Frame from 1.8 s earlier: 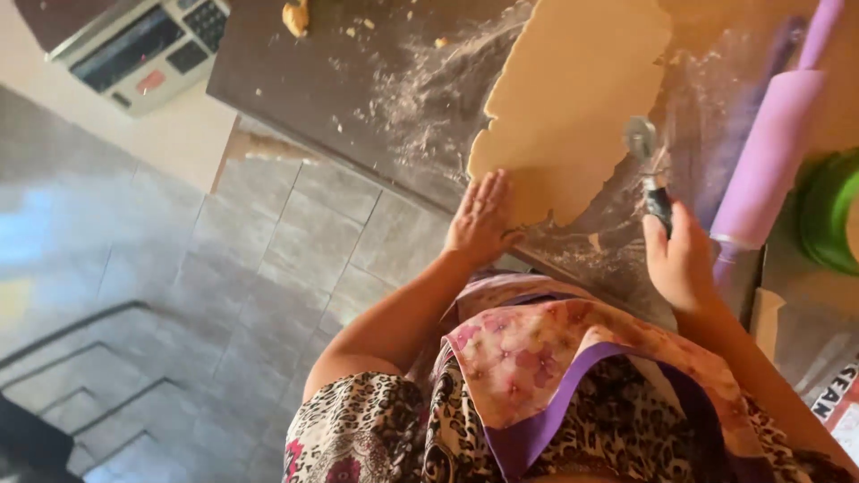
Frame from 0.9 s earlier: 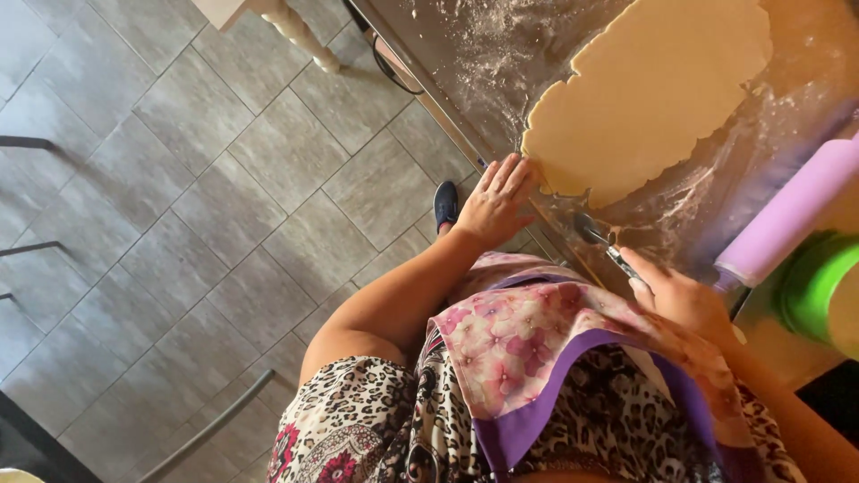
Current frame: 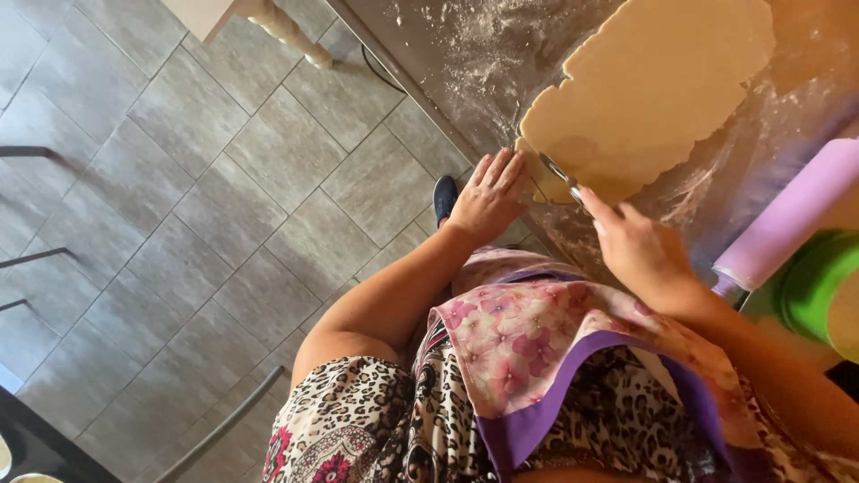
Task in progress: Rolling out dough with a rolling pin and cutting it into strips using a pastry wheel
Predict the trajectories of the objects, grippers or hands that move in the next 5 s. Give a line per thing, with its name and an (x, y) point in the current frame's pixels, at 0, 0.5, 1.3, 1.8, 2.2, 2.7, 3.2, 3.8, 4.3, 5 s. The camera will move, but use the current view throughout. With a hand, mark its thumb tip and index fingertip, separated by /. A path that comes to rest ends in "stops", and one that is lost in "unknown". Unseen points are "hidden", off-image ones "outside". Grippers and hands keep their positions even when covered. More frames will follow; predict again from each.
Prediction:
pastry wheel with black handle: (573, 188) (658, 248) (559, 143) (552, 139) (569, 163) (601, 207) (568, 140) (560, 137) (592, 178) (604, 154)
ragged dough offcut strip: (532, 172) (546, 184) (420, 33) stops
left hand: (521, 208)/(528, 166) (526, 197)/(536, 168) (494, 145)/(498, 126) (519, 180)/(528, 141) (520, 180)/(527, 139) (520, 180)/(530, 132) (523, 174)/(523, 123) (525, 174)/(524, 122) (525, 168)/(523, 117) (531, 162)/(524, 112)
right hand: (602, 224)/(582, 191) (677, 295)/(673, 249) (581, 180)/(571, 142) (576, 176)/(562, 138) (598, 204)/(580, 164) (630, 247)/(614, 208) (593, 177)/(581, 139) (589, 171)/(568, 133) (626, 215)/(606, 179) (636, 193)/(621, 153)

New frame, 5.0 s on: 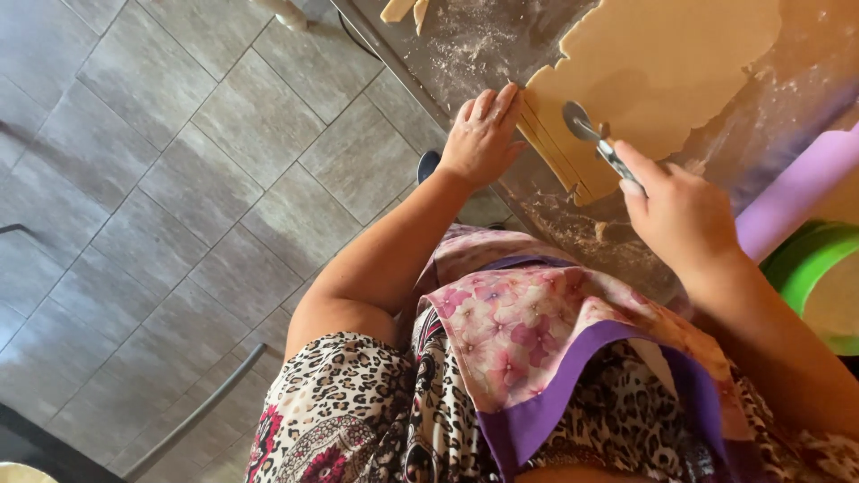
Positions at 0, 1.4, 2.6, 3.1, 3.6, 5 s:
pastry wheel with black handle: (603, 146) (605, 174) (565, 101) (597, 145) (636, 201) (607, 146)
left hand: (524, 148)/(519, 94) (522, 142)/(520, 88) (534, 136)/(528, 79) (536, 132)/(526, 81) (533, 132)/(525, 80) (540, 129)/(528, 76)
right hand: (633, 188)/(621, 146) (640, 212)/(619, 173) (595, 135)/(580, 97) (631, 179)/(611, 141) (673, 235)/(651, 201) (642, 181)/(623, 142)

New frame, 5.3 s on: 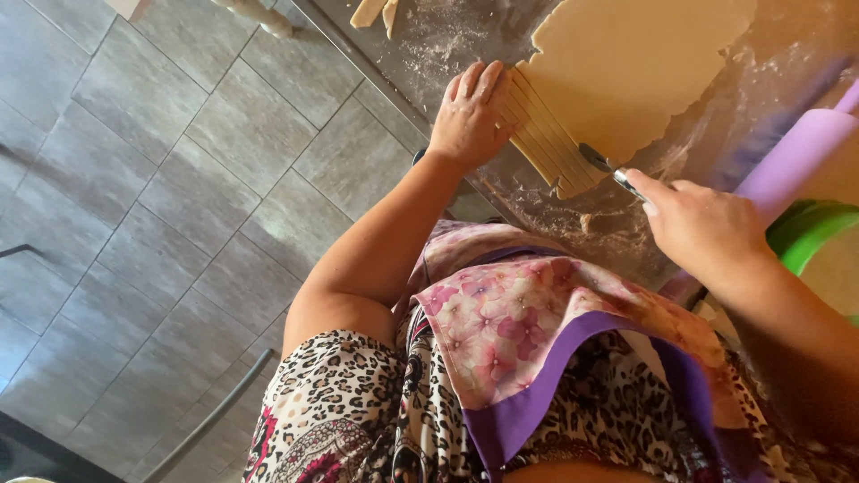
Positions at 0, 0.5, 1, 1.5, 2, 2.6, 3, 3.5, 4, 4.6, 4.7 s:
pastry wheel with black handle: (617, 174) (575, 88) (553, 75) (587, 119) (619, 165) (573, 72) (567, 72) (599, 118) (633, 166) (580, 56) (573, 44)
left hand: (521, 123)/(506, 72) (526, 121)/(517, 68) (529, 120)/(517, 69) (531, 116)/(515, 66) (530, 115)/(511, 61) (536, 112)/(524, 60) (538, 114)/(534, 63) (540, 113)/(528, 65) (538, 114)/(523, 54) (543, 104)/(529, 48) (543, 104)/(530, 49)
right hand: (655, 210)/(633, 174) (608, 127)/(592, 84) (586, 110)/(571, 69) (619, 157)/(603, 115) (656, 199)/(633, 162) (605, 110)/(591, 67) (601, 108)/(583, 69) (632, 156)/(616, 113) (672, 202)/(651, 163) (614, 93)/(598, 49) (605, 83)/(589, 39)

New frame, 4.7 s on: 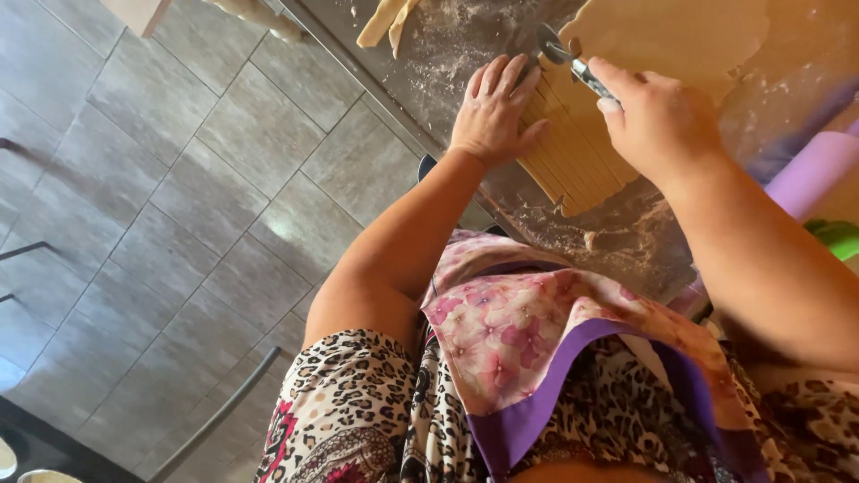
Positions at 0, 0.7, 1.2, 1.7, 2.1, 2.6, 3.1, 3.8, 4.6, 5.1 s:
pastry wheel with black handle: (578, 67) (594, 97) (619, 134) (667, 206) (611, 68) (578, 55) (606, 98) (661, 182) (588, 47) (618, 91)
left hand: (548, 123)/(536, 68) (547, 123)/(543, 69) (551, 120)/(538, 67) (556, 104)/(536, 44) (556, 100)/(541, 44) (556, 103)/(543, 45) (558, 99)/(544, 47) stops
right hand: (609, 105)/(594, 62) (628, 131)/(610, 91) (656, 171)/(637, 131) (710, 242)/(685, 201) (641, 109)/(630, 61) (610, 94)/(596, 51) (640, 138)/(624, 95) (700, 214)/(678, 179) (619, 87)/(606, 40) (655, 130)/(636, 88)

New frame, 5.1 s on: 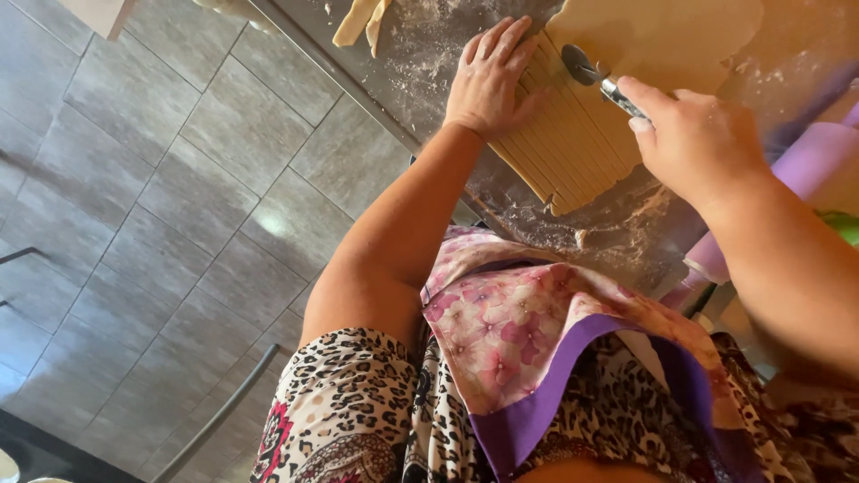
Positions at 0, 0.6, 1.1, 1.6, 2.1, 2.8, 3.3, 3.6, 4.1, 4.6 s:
pastry wheel with black handle: (607, 86) (651, 156) (636, 68) (588, 36) (625, 95) (671, 169) (619, 40) (601, 21) (622, 60) (658, 123)
left hand: (550, 89)/(535, 36) (545, 87)/(532, 34) (551, 77)/(545, 24) (554, 77)/(544, 27) (552, 75)/(541, 29) (550, 77)/(539, 19) (553, 70)/(548, 18) (557, 69)/(553, 16) (553, 68)/(557, 16) (551, 69)/(546, 19)
right hand: (646, 126)/(626, 82) (689, 193)/(669, 154) (670, 110)/(660, 60) (622, 76)/(604, 28) (663, 136)/(644, 91) (711, 207)/(688, 165) (653, 84)/(642, 34) (635, 64)/(621, 12) (661, 103)/(641, 54) (695, 164)/(675, 120)

